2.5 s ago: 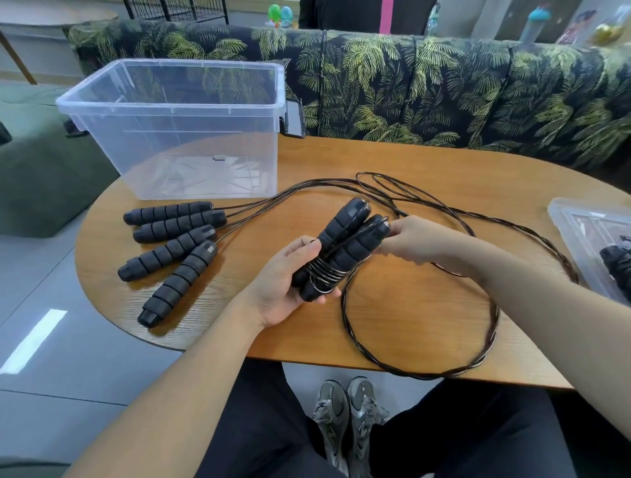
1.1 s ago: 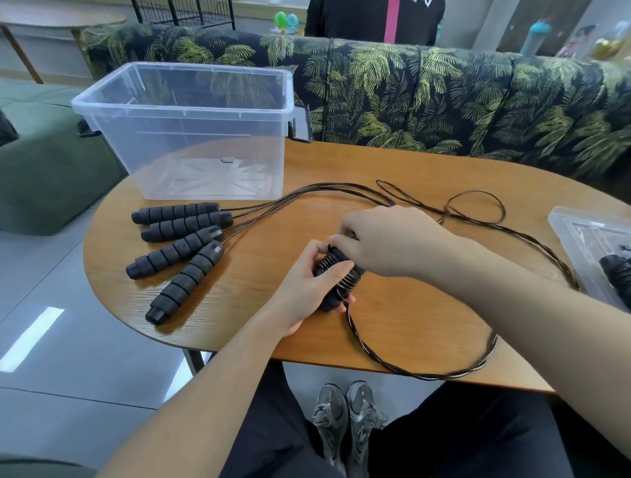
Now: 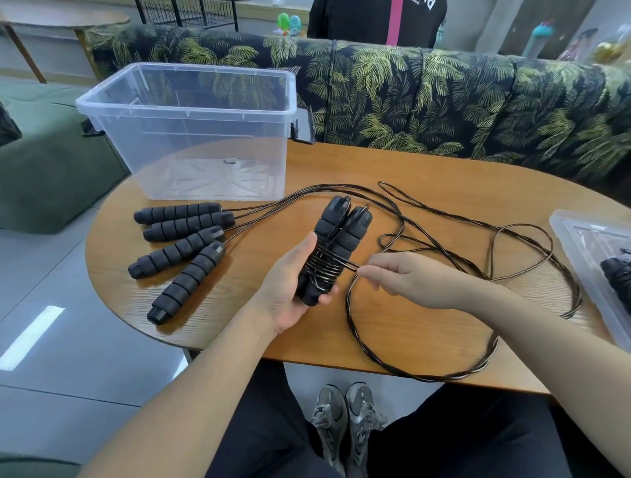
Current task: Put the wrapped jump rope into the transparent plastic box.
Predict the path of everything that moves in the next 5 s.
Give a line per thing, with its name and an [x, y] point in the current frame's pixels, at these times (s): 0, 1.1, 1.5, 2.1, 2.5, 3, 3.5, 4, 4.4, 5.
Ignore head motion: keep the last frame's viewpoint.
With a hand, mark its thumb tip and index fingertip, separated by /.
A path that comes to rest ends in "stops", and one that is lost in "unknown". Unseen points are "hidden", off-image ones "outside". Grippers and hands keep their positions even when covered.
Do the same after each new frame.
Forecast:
black jump rope with foam handles: [332, 251] [368, 289] [358, 286] [333, 265] [336, 264] [335, 267] [347, 286] [343, 293] [332, 270] [331, 276]
left hand: [322, 236]/[345, 248] [358, 284]/[351, 282] [357, 277]/[364, 263] [329, 255]/[337, 255] [331, 243]/[340, 256] [333, 248]/[348, 264] [349, 274]/[353, 274] [350, 271]/[361, 259] [333, 259]/[343, 253] [326, 248]/[359, 277]
right hand: [360, 267]/[374, 289] [358, 259]/[371, 258] [333, 247]/[348, 252] [344, 252]/[351, 274] [373, 267]/[378, 288] [380, 267]/[412, 284] [357, 253]/[361, 253] [326, 250]/[332, 258] [344, 247]/[353, 259] [376, 273]/[387, 299]

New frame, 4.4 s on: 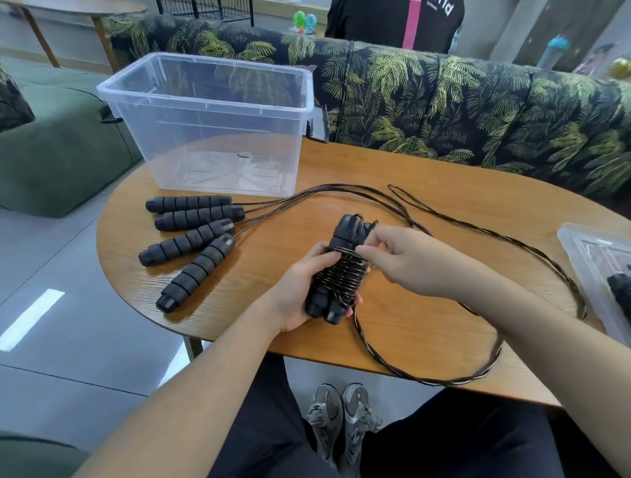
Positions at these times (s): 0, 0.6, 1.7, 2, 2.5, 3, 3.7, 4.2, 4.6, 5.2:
black jump rope with foam handles: [341, 269] [341, 274] [362, 288] [345, 277] [354, 275] [360, 278] [376, 280] [383, 273] [393, 270] [395, 277]
left hand: [343, 258]/[352, 253] [337, 247]/[368, 277] [388, 274]/[385, 251] [375, 242]/[361, 243] [369, 256]/[357, 250] [370, 250]/[367, 249] [386, 241]/[391, 222] [368, 231]/[385, 239] [354, 217]/[363, 220] [371, 216]/[372, 242]
right hand: [355, 246]/[363, 259] [386, 274]/[395, 301] [364, 241]/[365, 245] [358, 229]/[348, 235] [386, 239]/[380, 233] [387, 248]/[371, 233] [404, 219]/[386, 216] [375, 239]/[371, 239] [387, 243]/[383, 241] [380, 255]/[384, 247]

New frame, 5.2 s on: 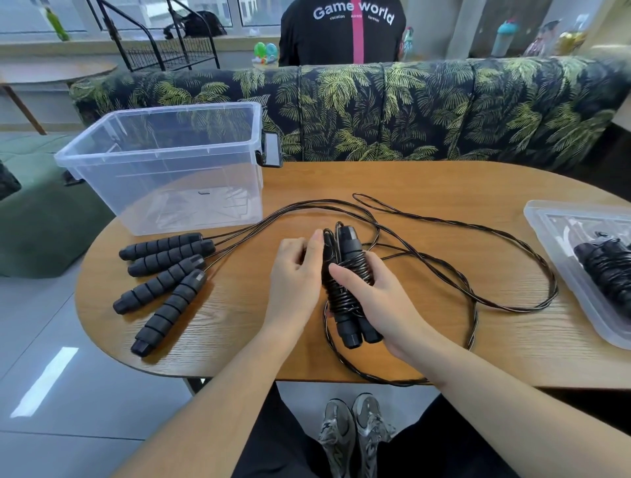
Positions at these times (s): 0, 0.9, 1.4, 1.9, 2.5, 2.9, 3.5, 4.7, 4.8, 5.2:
black jump rope with foam handles: [351, 286] [349, 294] [363, 305] [363, 302] [365, 304] [364, 311] [360, 311] [319, 269] [321, 270] [348, 268]
left hand: [318, 232]/[326, 255] [321, 244]/[320, 237] [337, 278]/[339, 249] [336, 267]/[337, 252] [344, 275]/[348, 258] [347, 280]/[352, 264] [372, 310]/[360, 260] [337, 263]/[316, 234] [340, 263]/[321, 233] [371, 259]/[351, 236]
right hand: [330, 268]/[337, 259] [332, 270]/[333, 267] [345, 282]/[346, 281] [340, 285]/[348, 276] [367, 256]/[350, 277] [358, 271]/[356, 263] [362, 273]/[352, 283] [344, 258]/[339, 266] [343, 254]/[341, 273] [392, 243]/[384, 255]

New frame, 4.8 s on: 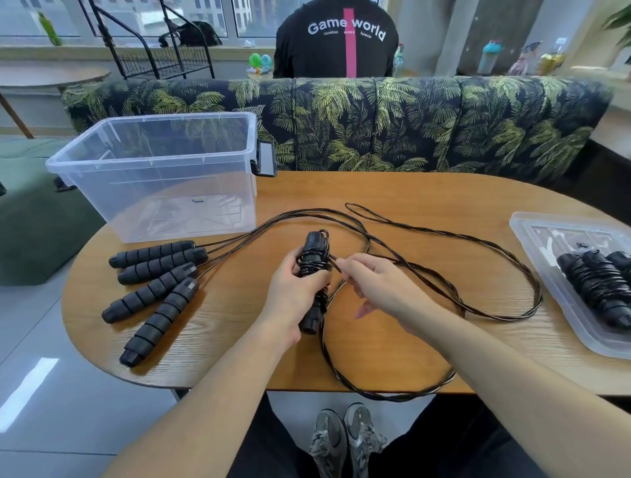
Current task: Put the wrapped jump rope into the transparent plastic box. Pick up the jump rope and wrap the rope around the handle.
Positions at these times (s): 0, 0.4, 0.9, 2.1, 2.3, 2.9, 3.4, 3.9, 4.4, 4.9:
black jump rope with foam handles: [314, 279] [341, 277] [455, 259] [555, 229] stops
black jump rope with foam handles: [156, 309] [156, 309] [156, 309] [156, 309] [156, 309] [156, 309] [156, 309] [168, 298] [289, 281] [303, 273]
left hand: [333, 272]/[314, 242] [363, 268]/[344, 245] [477, 247]/[446, 221] [552, 224]/[534, 226] [521, 221]/[526, 223] [324, 261]/[332, 249] [203, 296]/[189, 258] [210, 303]/[195, 264] [297, 304]/[288, 262] [301, 289]/[303, 241]
right hand: [336, 263]/[334, 281] [384, 253]/[376, 264] [475, 267]/[476, 250] [553, 250]/[542, 248] [527, 258]/[516, 250] [374, 267]/[367, 263] [299, 275]/[292, 277] [301, 280]/[293, 277] [299, 281]/[309, 266] [331, 255]/[332, 250]

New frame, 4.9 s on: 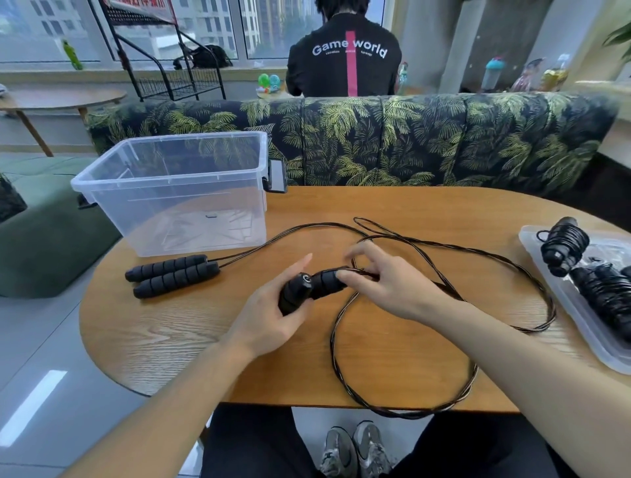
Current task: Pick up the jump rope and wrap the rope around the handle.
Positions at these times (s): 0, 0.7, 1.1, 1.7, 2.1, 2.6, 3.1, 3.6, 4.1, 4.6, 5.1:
black jump rope with foam handles: [314, 287] [313, 324] [305, 319] [288, 268] [293, 271] [287, 277] [287, 279] [323, 295] [333, 303] [306, 276] [306, 283]
left hand: [312, 304]/[314, 256] [339, 311]/[341, 314] [323, 311]/[332, 314] [274, 256]/[297, 259] [272, 258]/[304, 264] [301, 287]/[308, 280] [295, 291]/[305, 280] [317, 319]/[324, 306] [312, 328]/[308, 293] [309, 294]/[300, 287] [301, 290]/[295, 271]
right hand: [342, 270]/[342, 264] [361, 238]/[354, 256] [373, 244]/[366, 235] [359, 229]/[347, 249] [313, 292]/[302, 280] [315, 310]/[324, 302] [345, 311]/[332, 309] [339, 283]/[357, 279] [314, 270]/[322, 269] [288, 283]/[284, 279] [315, 287]/[317, 300]

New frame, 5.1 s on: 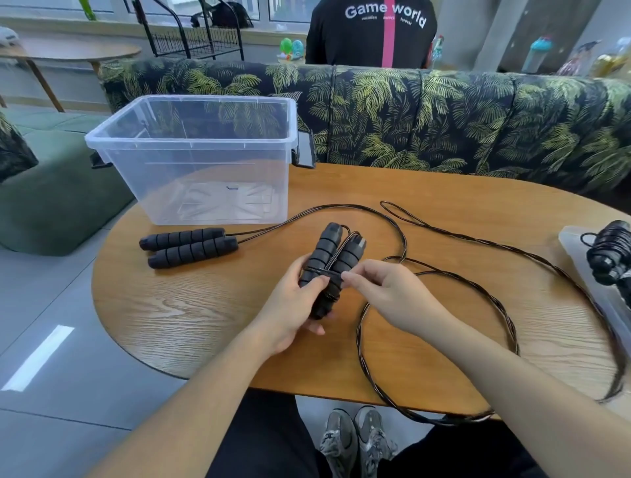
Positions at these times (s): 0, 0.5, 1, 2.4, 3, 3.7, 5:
black jump rope with foam handles: [330, 268] [334, 268] [347, 280] [336, 277] [341, 284] [342, 295] [333, 282]
left hand: [327, 276]/[321, 254] [324, 289]/[332, 278] [324, 295]/[329, 277] [326, 300]/[329, 272] [334, 287]/[330, 280] [325, 293]/[333, 285] [329, 292]/[329, 264]
right hand: [345, 274]/[345, 289] [350, 304]/[342, 319] [354, 308]/[367, 317] [325, 281]/[339, 302] [343, 310]/[352, 331] [384, 304]/[391, 313] [326, 284]/[314, 274]

